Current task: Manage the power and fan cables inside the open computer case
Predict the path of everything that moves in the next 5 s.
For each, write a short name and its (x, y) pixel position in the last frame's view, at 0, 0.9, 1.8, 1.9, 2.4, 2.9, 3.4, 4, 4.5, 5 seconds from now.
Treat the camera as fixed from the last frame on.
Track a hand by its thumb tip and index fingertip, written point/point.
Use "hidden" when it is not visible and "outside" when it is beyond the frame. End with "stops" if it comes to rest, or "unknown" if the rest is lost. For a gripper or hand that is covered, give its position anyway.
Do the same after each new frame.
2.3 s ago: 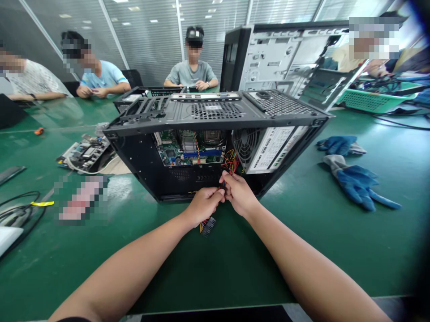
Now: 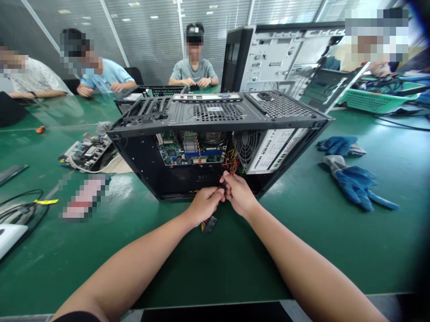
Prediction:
left hand: (224, 189)/(223, 201) (220, 187)/(221, 199) (222, 189)/(223, 200) (222, 189)/(223, 200) (224, 190)/(224, 202) (224, 191)/(225, 202) (225, 188)/(223, 202) (224, 189)/(224, 201) (220, 186)/(222, 197) (213, 182)/(215, 192)

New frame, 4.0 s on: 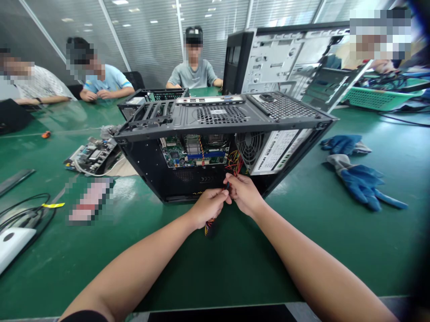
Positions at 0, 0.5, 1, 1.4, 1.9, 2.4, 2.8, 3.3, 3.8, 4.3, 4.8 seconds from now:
left hand: (228, 190)/(229, 202) (224, 187)/(227, 199) (217, 184)/(219, 193) (221, 185)/(221, 196) (224, 187)/(224, 200) (223, 188)/(222, 198) (226, 188)/(224, 202) stops

